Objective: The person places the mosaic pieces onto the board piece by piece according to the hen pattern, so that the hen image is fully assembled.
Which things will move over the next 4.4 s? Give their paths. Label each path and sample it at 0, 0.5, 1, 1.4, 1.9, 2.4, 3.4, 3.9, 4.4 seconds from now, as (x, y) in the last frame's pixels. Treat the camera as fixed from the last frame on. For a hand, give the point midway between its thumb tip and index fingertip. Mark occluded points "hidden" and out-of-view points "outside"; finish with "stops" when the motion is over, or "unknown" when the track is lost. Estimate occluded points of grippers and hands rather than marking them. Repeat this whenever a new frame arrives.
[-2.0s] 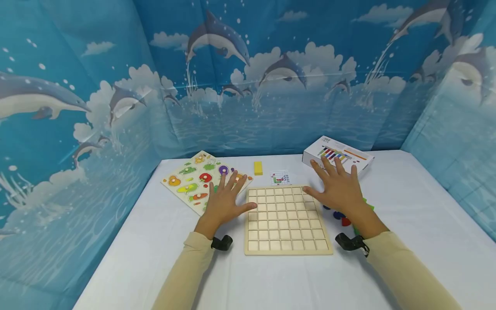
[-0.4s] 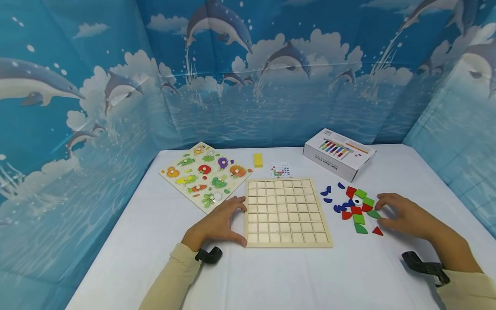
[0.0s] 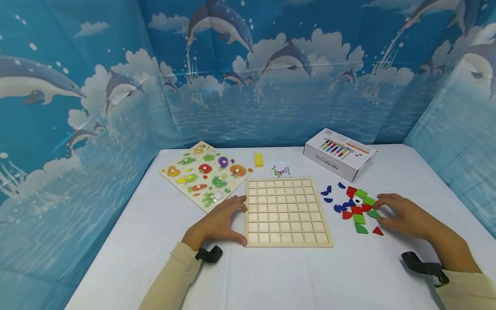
red triangle mosaic piece: (350, 195) (350, 195) (350, 195) (350, 195) (348, 194) (345, 193) (341, 193) stops
right hand: (381, 218) (375, 212) (366, 203) (363, 201) (359, 199) (354, 195) (351, 196) stops

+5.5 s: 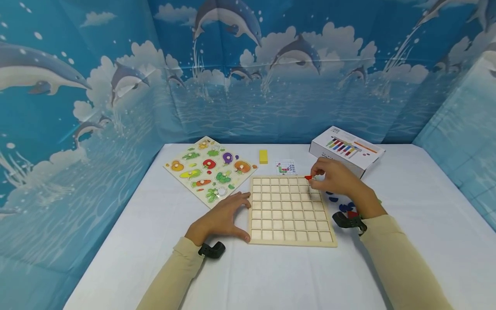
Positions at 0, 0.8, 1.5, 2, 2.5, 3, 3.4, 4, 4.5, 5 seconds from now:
red triangle mosaic piece: (308, 177) (262, 182) (257, 193) stops
right hand: (319, 180) (272, 184) (268, 195) (268, 197) (268, 197) (268, 197) (268, 197) (268, 198) (278, 188) (326, 182)

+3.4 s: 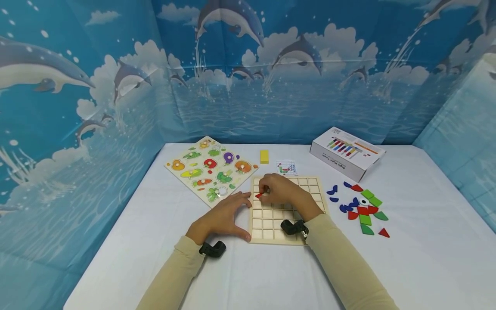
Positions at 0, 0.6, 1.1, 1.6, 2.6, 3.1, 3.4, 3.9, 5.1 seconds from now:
right hand: (269, 197) (269, 197) (279, 188) (327, 182) (363, 192) stops

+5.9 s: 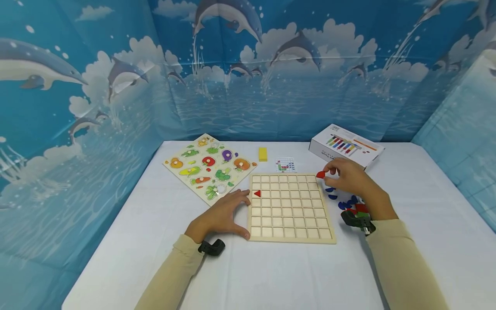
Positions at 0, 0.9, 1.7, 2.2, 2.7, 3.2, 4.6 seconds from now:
red quarter-circle mosaic piece: (321, 175) (269, 181) (265, 185) stops
right hand: (332, 177) (281, 182) (279, 187) stops

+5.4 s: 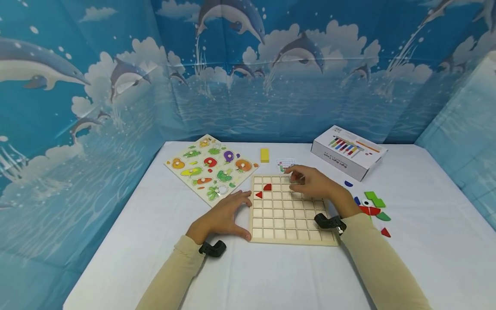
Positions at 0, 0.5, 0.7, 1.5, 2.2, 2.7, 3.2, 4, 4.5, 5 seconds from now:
white eye mosaic piece: (366, 203) (366, 203) (366, 203) (364, 201) (364, 198) (365, 199) (365, 197) (345, 185) (321, 182) (292, 181)
right hand: (295, 180) (353, 193) (372, 200) (373, 201) (372, 200) (373, 201) (373, 201) (353, 189) (329, 185) (301, 184)

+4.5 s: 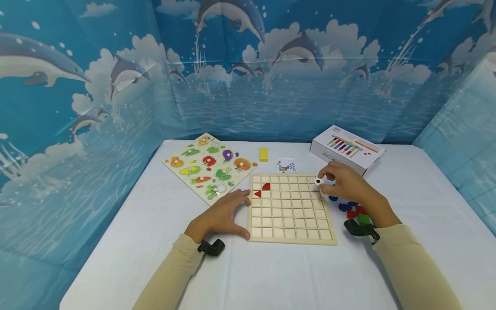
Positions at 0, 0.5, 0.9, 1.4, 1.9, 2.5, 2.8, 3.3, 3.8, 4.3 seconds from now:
white eye mosaic piece: (319, 181) (291, 180) (273, 185) (267, 194) stops
right hand: (327, 184) (300, 183) (282, 187) (276, 195) (274, 195) (274, 194) (275, 194) (297, 191) (353, 188) (382, 195)

